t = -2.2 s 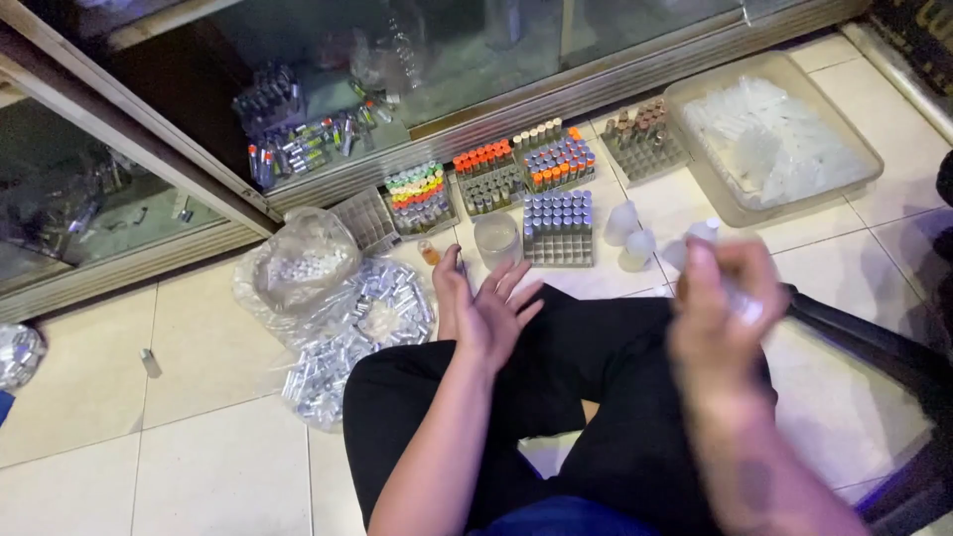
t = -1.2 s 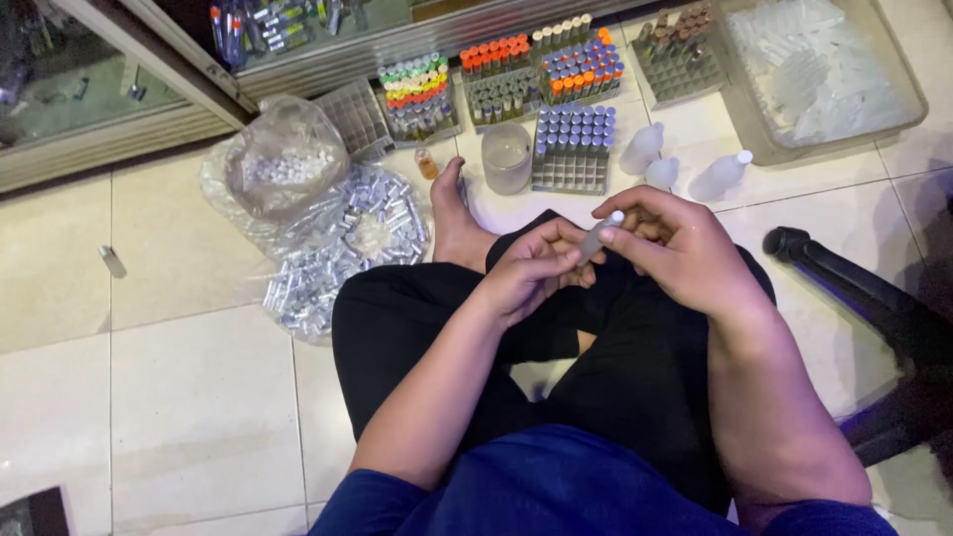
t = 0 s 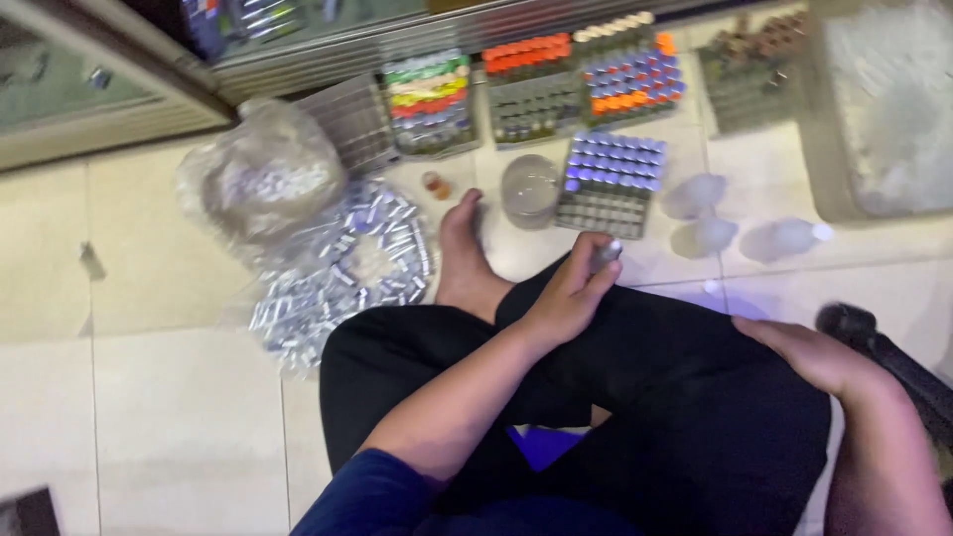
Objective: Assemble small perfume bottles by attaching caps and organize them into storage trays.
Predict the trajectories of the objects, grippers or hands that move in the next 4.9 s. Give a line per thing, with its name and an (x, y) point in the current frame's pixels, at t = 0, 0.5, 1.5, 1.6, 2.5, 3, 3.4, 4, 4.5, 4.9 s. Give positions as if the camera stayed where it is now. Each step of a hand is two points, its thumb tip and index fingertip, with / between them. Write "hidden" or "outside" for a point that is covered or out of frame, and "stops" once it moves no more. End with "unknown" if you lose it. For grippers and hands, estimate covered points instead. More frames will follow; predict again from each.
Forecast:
small glass roll-on vial: (606, 256) (424, 218) (495, 214) (502, 214) (272, 241) (257, 251) (292, 229) (320, 260) (367, 258) (393, 263)
silver metal cap: hidden hidden hidden hidden hidden hidden (311, 220) (331, 244) (364, 257) (405, 257)
left hand: (616, 264)/(612, 252) (445, 222)/(453, 204) (502, 220)/(499, 209) (509, 220)/(507, 202) (301, 241)/(282, 226) (289, 247)/(268, 234) (327, 231)/(307, 213) (372, 252)/(354, 227) (407, 256)/(392, 228) (437, 262)/(422, 232)
right hand: (745, 328)/(731, 325) (712, 344)/(722, 318) (856, 385)/(842, 375) (864, 369)/(848, 362) (363, 259)/(364, 257) (366, 275)/(358, 265) (332, 236)/(322, 202) (358, 242)/(359, 225) (386, 248)/(375, 187) (437, 252)/(438, 230)

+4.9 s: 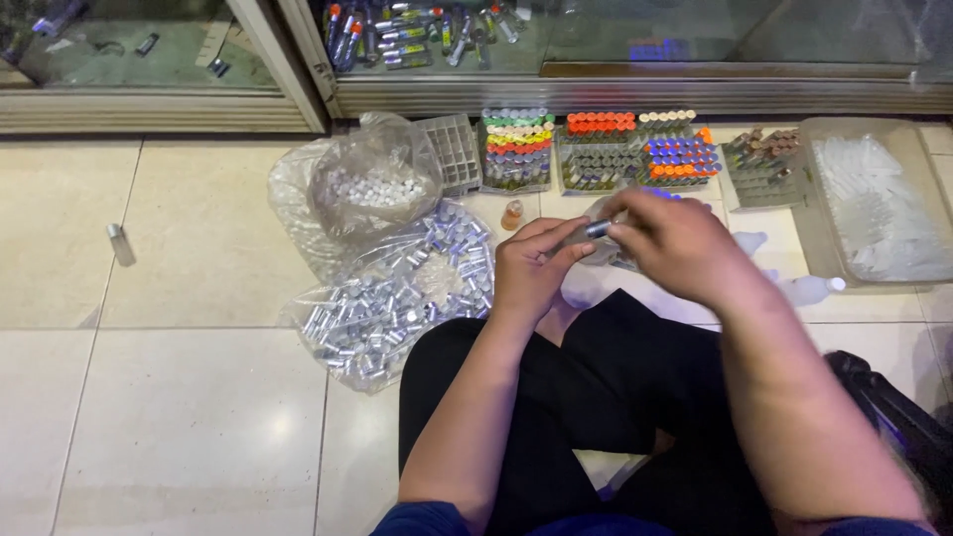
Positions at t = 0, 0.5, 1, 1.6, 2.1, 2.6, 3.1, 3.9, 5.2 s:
small glass roll-on vial: (578, 237) (604, 256) (604, 257) (686, 256) (692, 222) (656, 224) (652, 226) (643, 235) (643, 235)
silver metal cap: (597, 229) (632, 249) (670, 250) (707, 250) (697, 218) (656, 218) (651, 220) (644, 229) (644, 229)
left hand: (595, 247)/(589, 219) (607, 269)/(609, 244) (612, 271)/(608, 247) (612, 275)/(596, 241) (573, 242)/(563, 228) (571, 241)/(562, 229) (571, 241)/(562, 229) (550, 262)/(547, 278) (719, 295)/(729, 285)
right hand: (613, 232)/(605, 218) (619, 258)/(635, 245) (614, 237)/(623, 266) (694, 263)/(697, 242) (686, 233)/(690, 213) (654, 235)/(653, 221) (649, 238)/(647, 224) (706, 278)/(696, 298) (867, 363)/(855, 354)

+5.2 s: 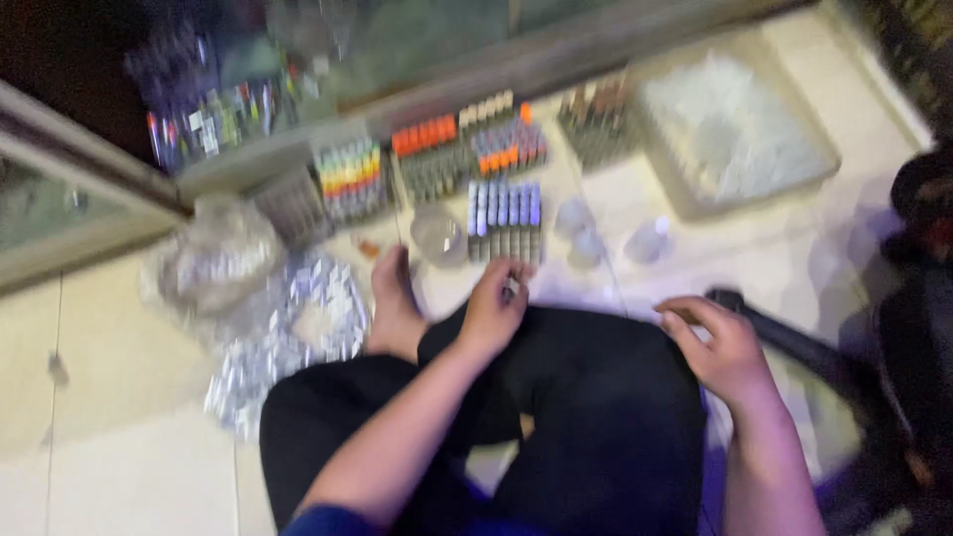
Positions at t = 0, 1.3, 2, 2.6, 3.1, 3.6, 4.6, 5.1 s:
small glass roll-on vial: hidden hidden (449, 289) (429, 277) stops
translucent plastic refill bottle: (585, 249) (585, 249) (585, 249) (587, 258) (597, 254) (541, 236) (471, 258) (471, 258)
left hand: (524, 287)/(528, 275) (504, 225)/(511, 211) (471, 280)/(473, 273) (446, 275)/(446, 268) (450, 275)/(449, 269) (452, 274)/(451, 270) (448, 269)/(448, 275) (451, 271)/(449, 280)
right hand: (664, 317)/(655, 311) (665, 102)/(653, 95) (454, 274)/(470, 267) (573, 261)/(616, 239) (576, 265)/(608, 246) (519, 251)/(543, 222) (469, 274)/(461, 235) (476, 272)/(460, 234)

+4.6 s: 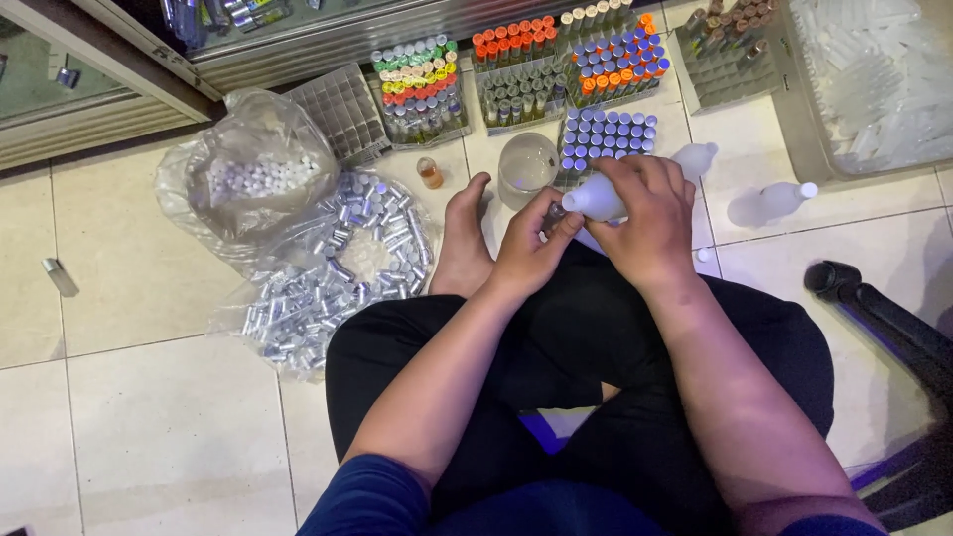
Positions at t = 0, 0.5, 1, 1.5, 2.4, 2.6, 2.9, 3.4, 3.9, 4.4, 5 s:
right hand: (589, 214)/(597, 166) (597, 212)/(598, 165) (601, 206)/(599, 167) (605, 205)/(600, 168) stops

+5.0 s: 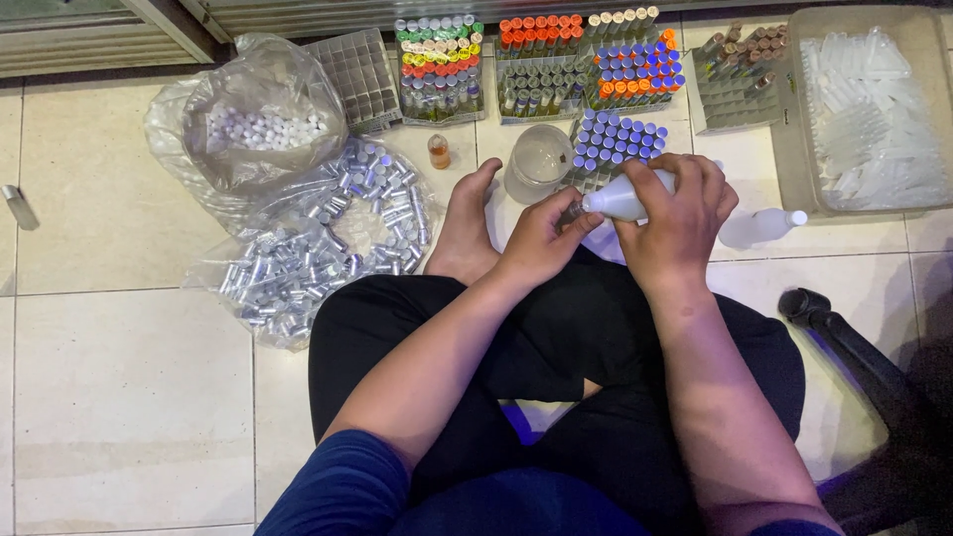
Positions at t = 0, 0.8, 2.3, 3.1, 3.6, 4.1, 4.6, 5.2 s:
small glass roll-on vial: (572, 213) (572, 213) (573, 212) (557, 199) (542, 184) (539, 182) (530, 176) (508, 190)
translucent plastic refill bottle: (625, 195) (625, 196) (626, 196) (679, 185) (752, 204) (708, 212) (695, 204) (691, 213)
left hand: (602, 208)/(586, 221) (599, 209)/(585, 219) (600, 208)/(586, 219) (576, 200)/(577, 197) (556, 179)/(560, 187) (558, 178)/(559, 181) (548, 176)/(551, 173) (531, 191)/(537, 177)
right hand: (621, 200)/(624, 168) (622, 201)/(623, 168) (622, 199)/(623, 168) (636, 198)/(670, 159) (725, 219)/(744, 187) (688, 226)/(701, 196) (673, 224)/(699, 187) (729, 316)/(729, 301)

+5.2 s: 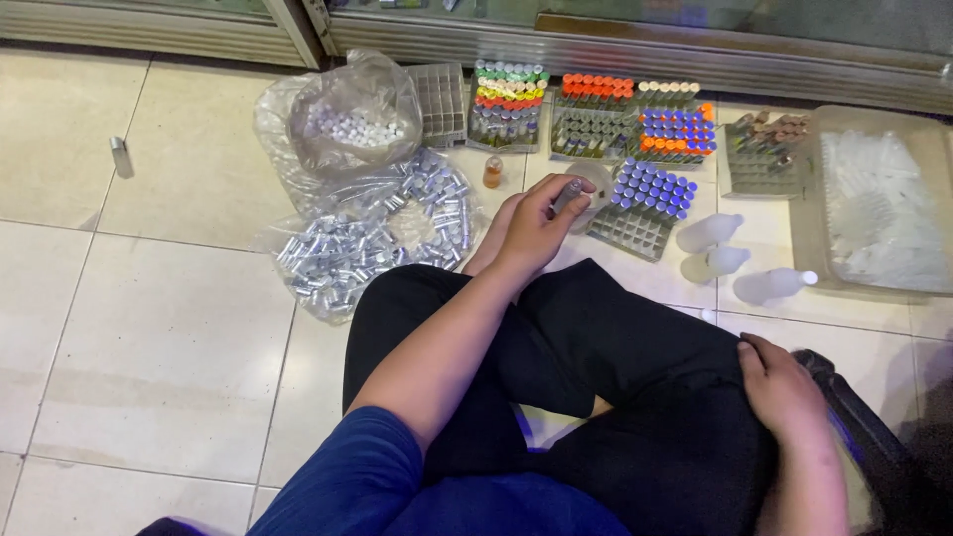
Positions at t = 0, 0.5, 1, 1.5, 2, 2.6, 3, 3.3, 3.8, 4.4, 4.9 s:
small glass roll-on vial: (566, 195) (498, 176) (391, 153) (334, 152) (327, 152) (340, 148) (350, 136) (358, 139) (362, 149) (397, 165) (337, 140)
white roller ball insert: hidden hidden hidden hidden hidden (363, 89) (348, 115) (362, 126) hidden hidden (338, 132)
left hand: (586, 198)/(593, 188) (519, 175)/(522, 153) (412, 153)/(408, 126) (355, 152)/(335, 125) (345, 148)/(324, 126) (357, 142)/(340, 118) (366, 138)/(352, 116) (371, 137)/(363, 118) (373, 149)/(382, 157) (398, 172)/(405, 166) (342, 140)/(352, 137)
right hand: (742, 347)/(743, 339) (702, 337)/(695, 326) (545, 216)/(542, 198) (373, 129)/(363, 127) (366, 147)/(355, 140) (362, 86)/(367, 90) (350, 115)/(347, 107) (364, 126)/(367, 123) (376, 139)/(382, 139) (408, 158)/(394, 159) (404, 131)/(413, 142)

